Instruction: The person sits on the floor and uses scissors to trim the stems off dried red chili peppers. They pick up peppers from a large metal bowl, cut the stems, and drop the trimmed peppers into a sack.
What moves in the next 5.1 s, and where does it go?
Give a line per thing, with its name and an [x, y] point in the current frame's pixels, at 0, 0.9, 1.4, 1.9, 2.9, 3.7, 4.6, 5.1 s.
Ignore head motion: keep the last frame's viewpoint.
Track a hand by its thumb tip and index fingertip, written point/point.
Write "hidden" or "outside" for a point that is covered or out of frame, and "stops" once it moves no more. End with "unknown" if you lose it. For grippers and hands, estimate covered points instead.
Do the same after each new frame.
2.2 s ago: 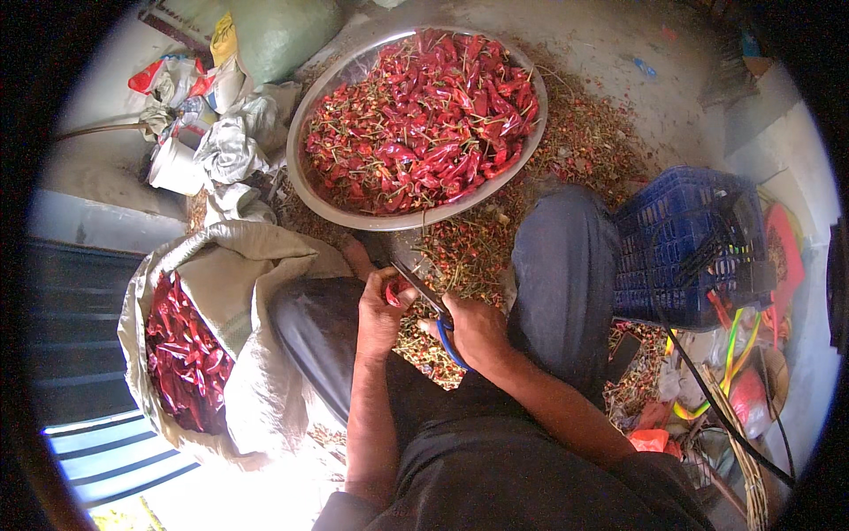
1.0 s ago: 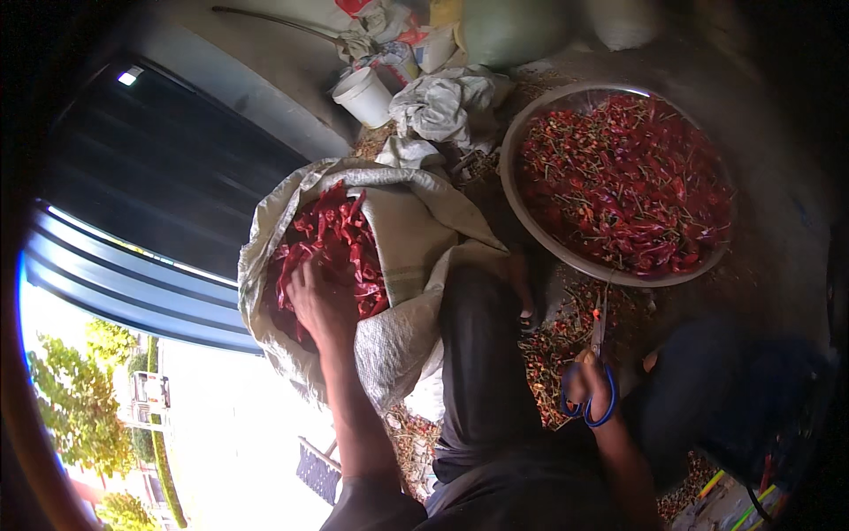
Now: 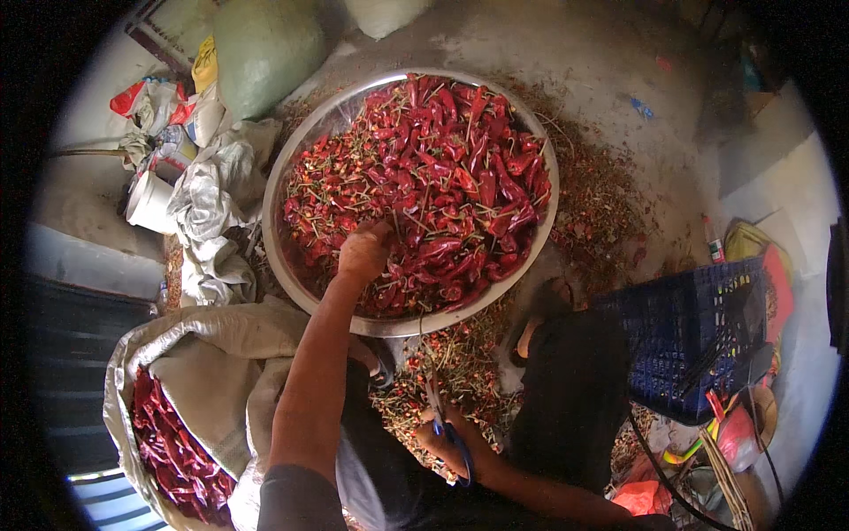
blue-handled scissors: [443, 425] [428, 289] [407, 305] [416, 288] [422, 276] [455, 239] [413, 323] [424, 263]
handful of dried red chilies: [385, 232] [355, 222] [354, 226] [319, 226] [362, 235] [349, 231] [292, 249] [302, 253]
left hand: [383, 250]/[387, 225] [343, 209]/[341, 193] [369, 231]/[352, 211] [332, 230]/[322, 219] [385, 235]/[389, 225] [372, 233]/[362, 227] [306, 238]/[308, 227] [313, 242]/[317, 234]
right hand: [422, 436]/[422, 425] [399, 307]/[436, 283] [408, 297]/[383, 323] [394, 315]/[429, 282] [421, 284]/[415, 302] [432, 264]/[444, 264] [396, 353]/[414, 317] [395, 271]/[418, 264]

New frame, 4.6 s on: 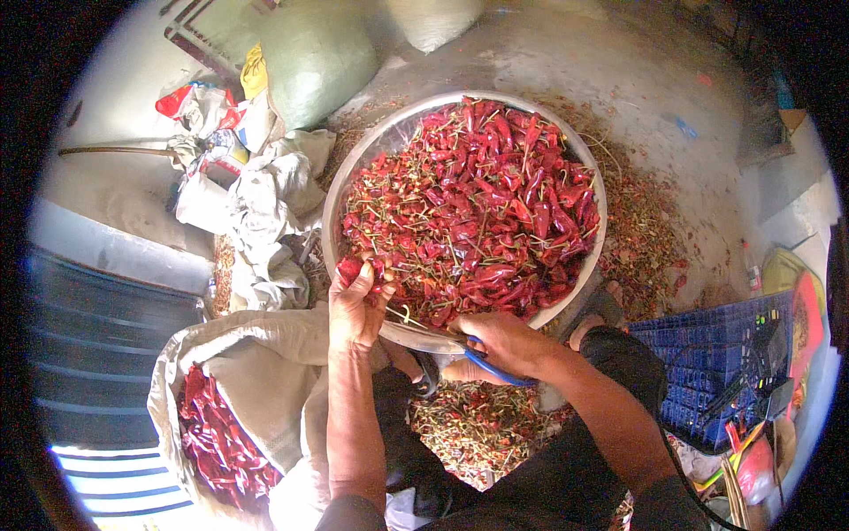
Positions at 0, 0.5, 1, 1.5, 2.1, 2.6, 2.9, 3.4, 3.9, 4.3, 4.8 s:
blue-handled scissors: [464, 348] [478, 295] [523, 260] [522, 260] [463, 304] [458, 302] [469, 300] [467, 295] [465, 297] [465, 299] [476, 289]
handful of dried red chilies: [353, 272] [364, 277] [400, 283] [399, 265] [376, 274] [389, 275] [405, 277] [403, 281] [407, 286] [409, 291] [405, 276]
left hand: [367, 263]/[369, 252] [375, 269]/[378, 260] [421, 291]/[409, 282] [424, 267]/[422, 257] [372, 263]/[371, 251] [392, 266]/[396, 254] [413, 272]/[412, 254] [414, 274]/[414, 259] [418, 275]/[420, 262] [423, 282]/[425, 270] [415, 266]/[419, 253]
right hand: [448, 374]/[465, 342] [452, 302]/[472, 295] [498, 258]/[510, 269] [496, 262]/[513, 276] [440, 330]/[472, 305] [447, 323]/[474, 294] [455, 322]/[481, 293] [451, 318]/[480, 282] [450, 323]/[479, 286] [454, 325]/[484, 297] [452, 305]/[487, 295]

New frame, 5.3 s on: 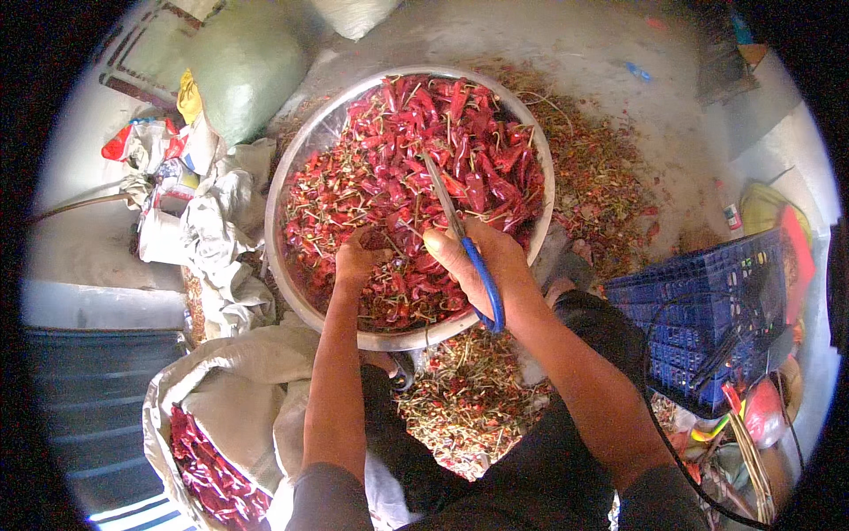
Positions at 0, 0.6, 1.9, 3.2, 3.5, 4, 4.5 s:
blue-handled scissors: [460, 236] [430, 322] [444, 435] [446, 455] [463, 466] [459, 459] [458, 461]
handful of dried red chilies: [367, 243] [327, 316] [370, 416] hidden hidden hidden hidden
left hand: [391, 250]/[378, 229] [340, 299]/[335, 298] [392, 408]/[374, 406] [432, 427]/[444, 418] [457, 418]/[464, 426] stops
right hand: [429, 237]/[457, 256] [407, 347]/[435, 325] [427, 452]/[442, 444] [452, 478]/[463, 451] [592, 468]/[592, 462] [628, 405]/[646, 403] [625, 400]/[643, 395]

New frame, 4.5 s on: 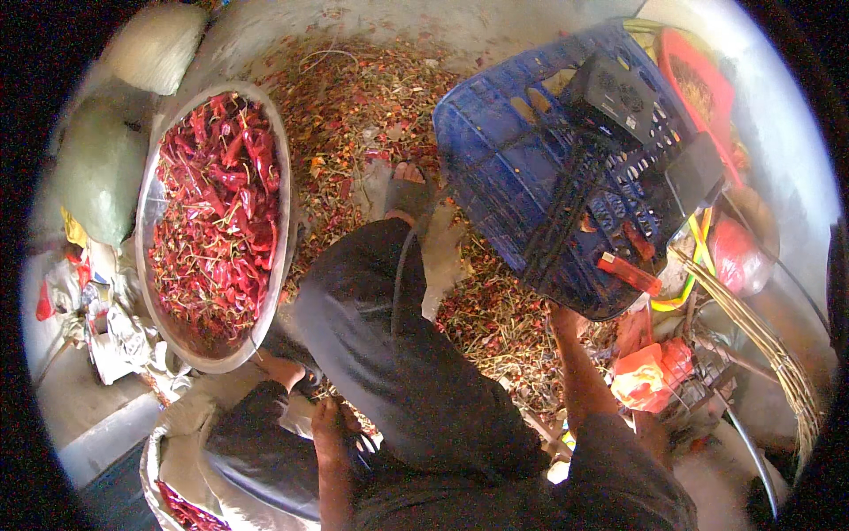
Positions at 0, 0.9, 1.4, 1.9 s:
right hand: [546, 302]/[568, 288] [542, 336]/[563, 327] [557, 315]/[578, 308] [542, 297]/[557, 278]

